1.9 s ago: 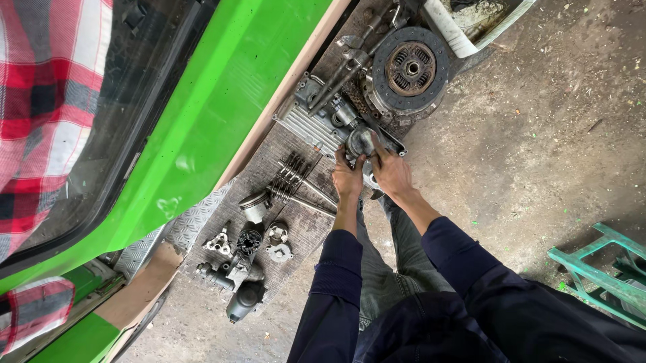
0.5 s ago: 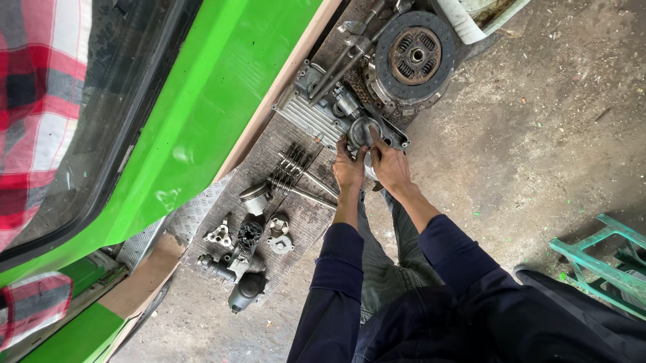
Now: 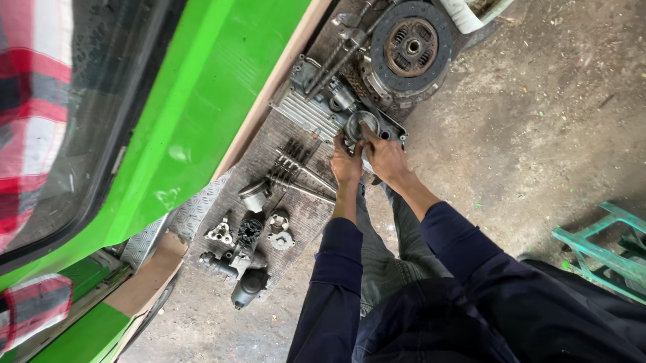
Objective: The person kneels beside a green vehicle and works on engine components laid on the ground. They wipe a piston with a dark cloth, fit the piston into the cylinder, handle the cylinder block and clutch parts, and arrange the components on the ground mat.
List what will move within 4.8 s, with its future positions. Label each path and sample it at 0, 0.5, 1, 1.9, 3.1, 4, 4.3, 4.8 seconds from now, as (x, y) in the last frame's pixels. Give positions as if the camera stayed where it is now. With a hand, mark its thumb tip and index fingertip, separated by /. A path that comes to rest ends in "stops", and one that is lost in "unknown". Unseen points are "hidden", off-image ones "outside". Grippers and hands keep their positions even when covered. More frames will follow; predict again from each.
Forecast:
right hand: (369, 143)/(364, 120) (367, 141)/(371, 129) (363, 136)/(367, 128) (366, 140)/(373, 134) (377, 144)/(366, 127) (365, 147)/(354, 129) (361, 148)/(353, 130) (368, 143)/(364, 124)

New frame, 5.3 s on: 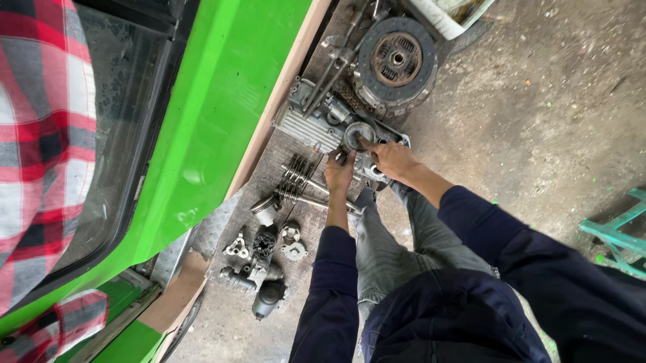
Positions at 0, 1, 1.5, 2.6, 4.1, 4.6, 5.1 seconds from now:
dark-handled scraper knife: (368, 147) (372, 146) (375, 144) (371, 151) (377, 142) (377, 137) (372, 146)
right hand: (373, 156)/(365, 138) (376, 155)/(368, 141) (379, 152)/(364, 137) (379, 155)/(367, 146) (391, 169)/(385, 156) (382, 153)/(384, 145) (381, 151)/(368, 130)

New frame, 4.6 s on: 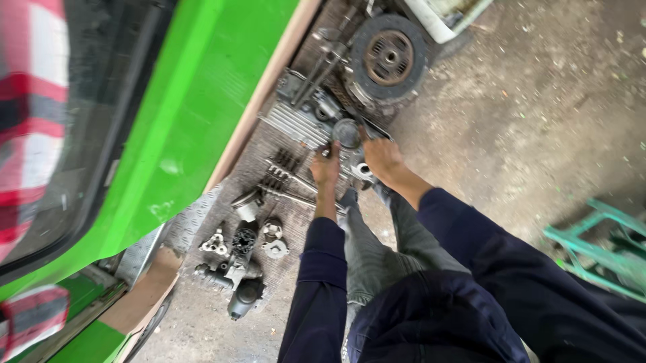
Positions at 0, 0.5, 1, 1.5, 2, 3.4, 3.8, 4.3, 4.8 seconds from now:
dark-handled scraper knife: (363, 136) (359, 145) (360, 158) (367, 149) (358, 150) (362, 134) (361, 143) (351, 144) (352, 143)
right hand: (368, 153)/(370, 144) (367, 150)/(356, 129) (377, 165)/(361, 145) (380, 158)/(370, 144) (374, 156)/(364, 139) (363, 137)/(359, 123) (363, 152)/(357, 135) (361, 148)/(347, 128) (361, 150)/(350, 135)

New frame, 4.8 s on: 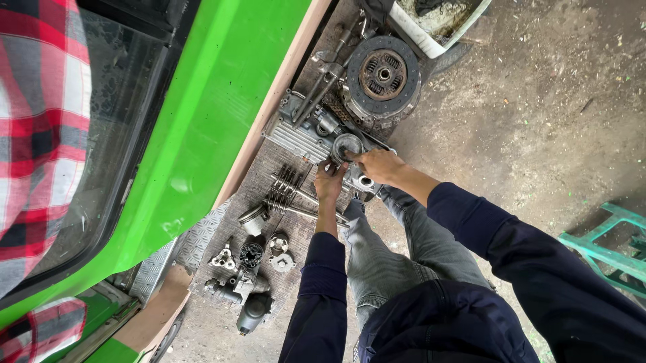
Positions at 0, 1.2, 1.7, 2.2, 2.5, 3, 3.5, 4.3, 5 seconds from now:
metal piston: (347, 147) (343, 146) (336, 144) (328, 153) (325, 155) (331, 136) (339, 122) (342, 143) (344, 130)
dark-handled scraper knife: (353, 156) (401, 168) (391, 158) (384, 165) (381, 161) (386, 126) (400, 101) (393, 106) (397, 99)
left hand: (348, 160)/(332, 155) (356, 165)/(329, 130) (349, 157)/(323, 138) (341, 169)/(318, 142) (337, 170)/(315, 146) (348, 147)/(320, 129) (357, 131)/(325, 120) (359, 143)/(332, 144) (363, 133)/(329, 134)
right hand: (363, 163)/(351, 148) (404, 179)/(399, 162) (392, 167)/(393, 160) (382, 178)/(383, 161) (389, 167)/(384, 155) (398, 130)/(389, 114) (409, 110)/(400, 97) (398, 118)/(385, 106) (409, 102)/(391, 89)

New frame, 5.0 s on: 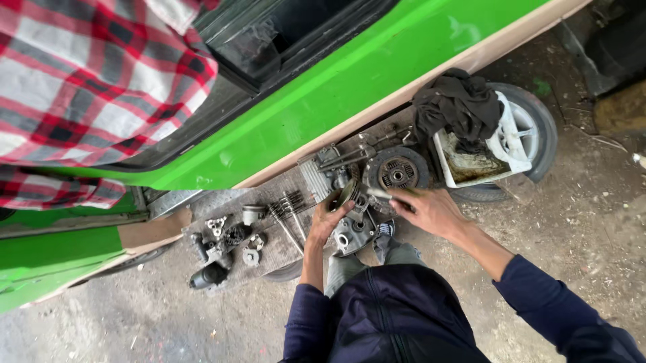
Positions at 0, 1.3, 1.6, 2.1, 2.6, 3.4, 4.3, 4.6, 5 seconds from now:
metal piston: (345, 195) (321, 181) (319, 184) (319, 189) (322, 187) (323, 188) (335, 195) (326, 190) (344, 208)
dark-handled scraper knife: (390, 198) (348, 192) (346, 200) (348, 177) (339, 207) (359, 184) (360, 177) (370, 190) (362, 186)
left hand: (353, 205)/(337, 191) (337, 204)/(299, 175) (334, 202)/(298, 175) (337, 208)/(297, 182) (340, 207)/(301, 182) (324, 197)/(320, 183) (306, 198)/(341, 186) (299, 197)/(338, 185) (321, 197)/(355, 211)
right hand: (395, 205)/(391, 189) (357, 191)/(354, 184) (350, 203)/(347, 190) (352, 188)/(350, 174) (343, 215)/(340, 200) (360, 196)/(363, 178) (354, 190)/(357, 182) (378, 204)/(378, 188) (354, 202)/(364, 194)

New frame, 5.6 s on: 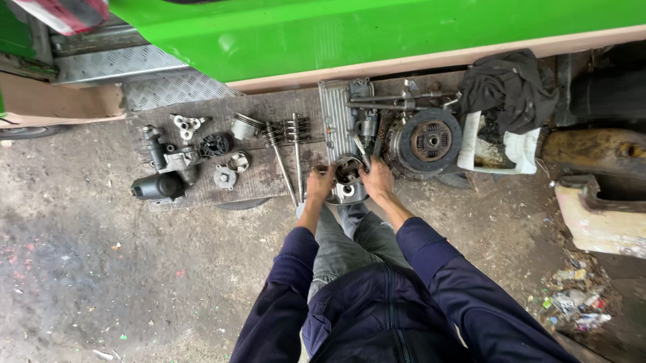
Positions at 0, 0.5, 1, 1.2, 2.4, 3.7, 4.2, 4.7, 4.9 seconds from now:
metal piston: (348, 169) (350, 168) (350, 168) (350, 167) (354, 166) (352, 156) stops
dark-handled scraper knife: (363, 153) (367, 153) (371, 182) (358, 178) (355, 169) (352, 154) (355, 156) (349, 159) (345, 159)
left hand: (339, 159)/(325, 170) (347, 174)/(333, 161) (353, 180)/(333, 153) (354, 180)/(335, 151) (355, 182)/(341, 148) (357, 165)/(334, 154) stops
right hand: (354, 162)/(366, 154) (357, 157)/(370, 158) (374, 192)/(374, 175) (363, 189)/(361, 174) (359, 172)/(356, 173) (356, 161)/(360, 152) (356, 159)/(357, 156) (350, 166)/(353, 160) (345, 167)/(352, 160)

